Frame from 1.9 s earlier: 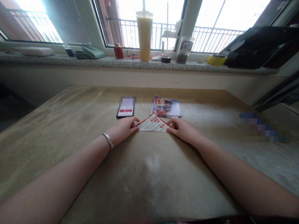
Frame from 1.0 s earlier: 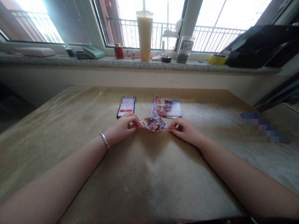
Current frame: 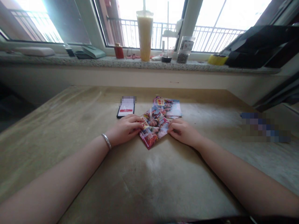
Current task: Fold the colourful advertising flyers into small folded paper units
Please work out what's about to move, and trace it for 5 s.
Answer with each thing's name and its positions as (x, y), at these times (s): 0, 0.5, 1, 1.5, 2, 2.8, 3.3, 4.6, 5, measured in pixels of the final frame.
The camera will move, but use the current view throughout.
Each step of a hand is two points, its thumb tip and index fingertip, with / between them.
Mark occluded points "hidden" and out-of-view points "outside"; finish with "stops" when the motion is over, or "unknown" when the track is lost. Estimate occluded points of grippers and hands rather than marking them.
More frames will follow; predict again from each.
colourful folded advertising flyer: (154, 128) (153, 126) (153, 125) (153, 124) (150, 123) stops
left hand: (140, 129)/(144, 130) (144, 137)/(151, 134) (143, 138)/(148, 138) (143, 141)/(148, 136) (148, 135)/(147, 136) (144, 129)/(141, 132) (143, 128)/(140, 130) (147, 133)/(148, 132) (147, 134)/(145, 133)
right hand: (170, 131)/(170, 135) (166, 136)/(163, 135) (164, 137)/(162, 139) (164, 134)/(162, 137) (160, 137)/(158, 139) (162, 133)/(158, 132) stops

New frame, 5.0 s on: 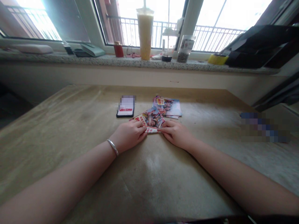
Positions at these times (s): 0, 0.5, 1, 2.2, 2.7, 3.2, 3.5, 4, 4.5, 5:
left hand: (147, 133)/(145, 132) (148, 133)/(144, 132) (148, 134)/(147, 131) (152, 137)/(154, 132) (153, 141)/(157, 133) stops
right hand: (163, 132)/(156, 131) (163, 132)/(156, 131) (163, 132)/(156, 131) (163, 131)/(161, 133) (163, 132)/(160, 132) (163, 133)/(157, 133) (167, 133)/(161, 134) (172, 132)/(166, 134) (177, 131)/(172, 134) (180, 131)/(175, 134)

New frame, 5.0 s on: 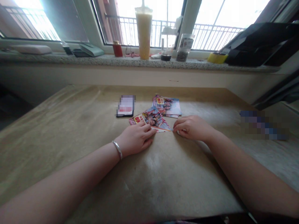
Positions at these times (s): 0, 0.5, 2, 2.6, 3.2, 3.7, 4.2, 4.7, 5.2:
left hand: (153, 140)/(157, 132) (153, 141)/(157, 132) (147, 136)/(154, 134) (138, 133)/(149, 136) (134, 133)/(143, 138) (130, 132)/(139, 139) (129, 133)/(137, 139) (129, 131)/(134, 137) (146, 133)/(150, 129)
right hand: (179, 130)/(175, 133) (171, 132)/(165, 134) (168, 133)/(161, 133) (170, 134)/(161, 134) (170, 134)/(161, 134) (170, 133)/(161, 134) (174, 132)/(166, 134) (178, 130)/(174, 135) (176, 124)/(172, 124)

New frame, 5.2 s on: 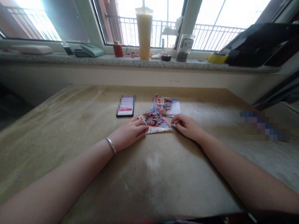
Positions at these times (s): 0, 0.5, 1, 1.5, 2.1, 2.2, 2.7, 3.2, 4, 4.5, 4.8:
colourful folded advertising flyer: (154, 123) (157, 126) (160, 131) (157, 122) (160, 119) (160, 119) (160, 122) (164, 124) (164, 124) stops
left hand: (146, 134)/(150, 129) (144, 133)/(147, 134) (147, 134)/(149, 136) (144, 129)/(149, 129) (146, 135)/(153, 130) (146, 136)/(153, 130) (146, 136)/(153, 130) (148, 141)/(156, 131) (147, 137)/(155, 131) (148, 139)/(157, 133) (148, 139)/(157, 133)
right hand: (176, 124)/(172, 124) (173, 123)/(168, 114) (173, 123)/(166, 122) (174, 122)/(167, 115) (172, 124)/(169, 122) (171, 124)/(170, 124) (167, 133)/(165, 136) (170, 127)/(172, 129) (169, 126)/(171, 127) stops

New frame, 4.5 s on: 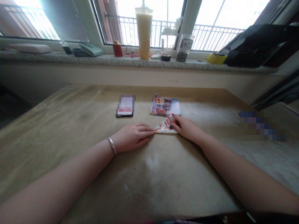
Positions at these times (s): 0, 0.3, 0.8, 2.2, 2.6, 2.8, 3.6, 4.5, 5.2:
colourful folded advertising flyer: (166, 125) (166, 126) (160, 127) (161, 128) (161, 128) (160, 128) (160, 128) (160, 128) (158, 129)
left hand: (148, 139)/(157, 133) (148, 139)/(157, 133) (149, 140)/(158, 134) (151, 138)/(159, 133) (151, 137)/(158, 134) (150, 137)/(158, 134) (146, 135)/(153, 135) (143, 134)/(149, 136) (145, 137)/(153, 136)
right hand: (172, 125)/(173, 126) (171, 126)/(173, 125) (161, 129)/(164, 130) (162, 129)/(164, 130) (162, 129)/(164, 130) (162, 129)/(164, 130) (162, 129)/(164, 130) (162, 129)/(163, 130) (160, 129)/(159, 130)

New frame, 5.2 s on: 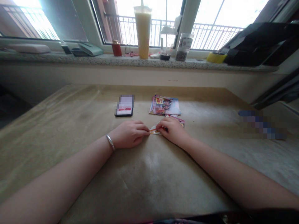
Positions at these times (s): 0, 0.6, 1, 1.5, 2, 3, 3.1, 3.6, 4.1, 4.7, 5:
colourful folded advertising flyer: (156, 128) (161, 120) (161, 120) (160, 121) (159, 122) (160, 123) (160, 123) (161, 123) stops
right hand: (159, 128)/(157, 130) (156, 133)/(151, 134) (156, 133)/(151, 134) (158, 134)/(153, 134) (162, 134)/(157, 134) (167, 131)/(162, 133) (167, 131)/(162, 133) (170, 130)/(165, 133) (172, 129)/(167, 132) (178, 128)/(174, 133) (182, 127)/(176, 132)

